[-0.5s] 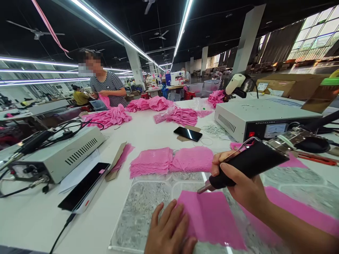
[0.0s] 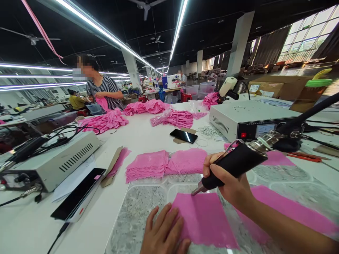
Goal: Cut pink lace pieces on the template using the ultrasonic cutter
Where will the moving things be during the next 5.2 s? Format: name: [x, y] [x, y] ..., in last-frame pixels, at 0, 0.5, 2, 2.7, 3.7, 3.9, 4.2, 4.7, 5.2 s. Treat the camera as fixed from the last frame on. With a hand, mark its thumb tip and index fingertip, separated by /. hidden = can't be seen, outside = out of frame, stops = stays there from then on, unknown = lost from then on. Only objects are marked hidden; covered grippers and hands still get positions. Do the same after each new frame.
black handheld ultrasonic cutter: [234, 163] [292, 169] [301, 174] [302, 176] [296, 153] [290, 154] [287, 154] [306, 156] [299, 159]
right hand: [211, 164]/[214, 165] [262, 167]/[261, 166] [272, 178]/[267, 177] [274, 182]/[265, 179] [266, 152]/[262, 153] [262, 153]/[259, 154] [259, 153]/[256, 155] [274, 158]/[270, 156] [269, 161]/[267, 162]

